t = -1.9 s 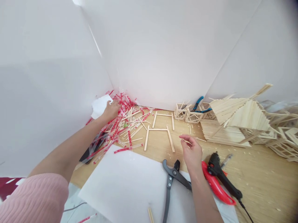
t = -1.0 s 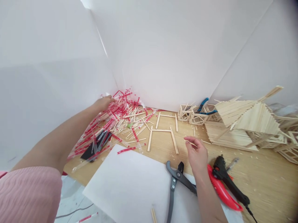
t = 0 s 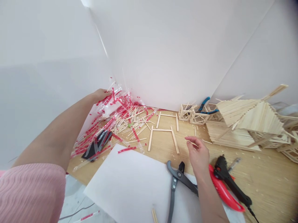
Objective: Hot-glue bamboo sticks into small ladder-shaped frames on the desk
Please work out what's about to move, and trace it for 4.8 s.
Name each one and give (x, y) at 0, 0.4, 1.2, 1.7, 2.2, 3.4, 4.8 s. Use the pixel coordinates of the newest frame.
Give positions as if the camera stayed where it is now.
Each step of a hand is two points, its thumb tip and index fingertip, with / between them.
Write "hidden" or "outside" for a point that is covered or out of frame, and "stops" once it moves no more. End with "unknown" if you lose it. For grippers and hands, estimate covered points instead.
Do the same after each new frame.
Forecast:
crumpled white tissue: (108, 110) (94, 113) stops
single long bamboo stick: hidden (115, 85) (162, 147) (161, 152) (185, 137) (177, 144) (176, 145)
left hand: (113, 94)/(110, 96) (116, 89)/(115, 90) (158, 147)/(155, 148) (158, 154)/(152, 158) (131, 125)/(134, 125) (123, 121)/(125, 121) unknown
right hand: (189, 142)/(186, 139) (187, 140)/(185, 139) (167, 143)/(167, 145) (169, 149)/(169, 150) (213, 137)/(206, 137) (198, 136)/(195, 138) (199, 137)/(193, 137)

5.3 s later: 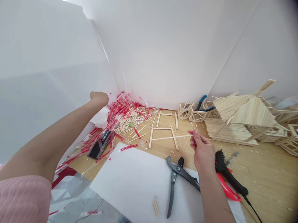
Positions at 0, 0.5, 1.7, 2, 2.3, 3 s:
pair of bamboo chopsticks: hidden hidden (150, 120) (160, 132) (163, 131) (150, 131)
red and clear chopstick wrapper: hidden hidden (148, 123) (159, 134) (160, 133) (148, 135)
right hand: (195, 132)/(189, 132) (187, 133)/(182, 135) (145, 129)/(143, 125) (171, 119)/(166, 119) (174, 117)/(168, 120) (148, 131)/(148, 138)

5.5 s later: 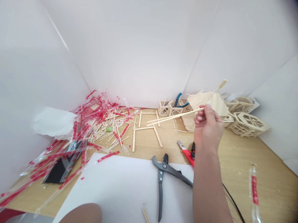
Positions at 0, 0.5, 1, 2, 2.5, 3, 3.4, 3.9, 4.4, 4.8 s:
pair of bamboo chopsticks: (176, 116) (176, 116) (164, 118) (185, 135) (190, 170) (192, 174) (194, 169) (161, 136) (159, 138) (165, 140)
ladder-shaped bamboo frame: (144, 128) (144, 128) (144, 128) (144, 128) (144, 128) (144, 128) (144, 128) (144, 129) (145, 130) (149, 133)
right hand: (209, 105)/(203, 107) (210, 105)/(204, 107) (195, 107)/(190, 108) (203, 119)/(193, 127) (190, 171)/(184, 167) (193, 177)/(188, 174) (195, 170)/(191, 166) (161, 141)/(164, 141) (160, 141)/(161, 142) (166, 147)/(168, 147)

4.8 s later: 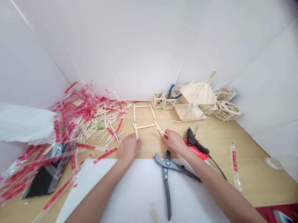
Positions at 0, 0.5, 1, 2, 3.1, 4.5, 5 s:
pair of bamboo chopsticks: (162, 131) (161, 127) (128, 120) (140, 130) (150, 124) stops
left hand: (138, 139)/(135, 139) (140, 139)/(136, 140) (137, 138)/(136, 139) (136, 131)/(136, 129) (134, 129)/(132, 128) (136, 131)/(137, 127) (135, 130)/(137, 126)
right hand: (163, 137)/(165, 137) (160, 133)/(162, 133) (130, 124)/(132, 123) (143, 132)/(139, 132) (160, 120)/(160, 121) stops

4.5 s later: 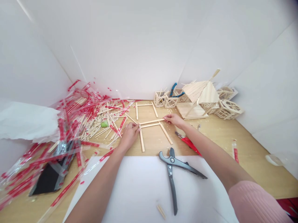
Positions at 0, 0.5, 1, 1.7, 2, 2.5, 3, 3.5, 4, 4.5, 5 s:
black hot glue gun: (197, 134) (197, 134) (197, 134) (197, 134) (197, 134) (197, 134) (197, 134) (197, 134) (197, 134) (199, 139) (212, 135)
pair of bamboo chopsticks: (153, 121) (153, 121) (153, 121) (152, 121) (159, 120) (161, 119) (161, 119) (162, 117) (172, 118) (164, 133) (162, 136)
left hand: (139, 129)/(141, 125) (139, 128)/(140, 124) (139, 129)/(141, 125) (139, 126)/(141, 122) (156, 120)/(157, 120) (159, 120)/(159, 121) (160, 121)/(159, 121) (163, 120)/(161, 119) (169, 123)/(167, 124) (165, 140)/(164, 138) (163, 140)/(160, 132)
right hand: (162, 119)/(163, 120) (162, 119)/(164, 120) (162, 118)/(163, 120) (162, 118)/(162, 120) (163, 118)/(162, 119) (163, 118)/(162, 119) (163, 118)/(162, 119) (164, 116)/(163, 118) (181, 113)/(178, 114) (203, 146)/(200, 138) (217, 141)/(213, 136)

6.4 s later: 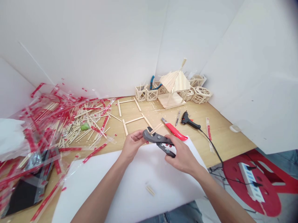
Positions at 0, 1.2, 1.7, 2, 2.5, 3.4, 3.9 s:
grey metal cutting pliers: (158, 139) (164, 144) (164, 144) (171, 128) (176, 123) stops
pair of bamboo chopsticks: (152, 132) (157, 137) (154, 141) (148, 144) (144, 137) (137, 121) (133, 118)
left hand: (149, 138)/(149, 135) (159, 140)/(157, 141) (161, 140)/(159, 142) (154, 136)/(154, 137) (148, 133)/(151, 133) (128, 126)/(127, 124) (119, 123)/(119, 121)
right hand: (170, 155)/(165, 139) (168, 151)/(171, 155) (168, 152)/(171, 156) (172, 137)/(175, 136) (177, 127)/(183, 124) (147, 116)/(148, 117) (141, 112)/(143, 113)

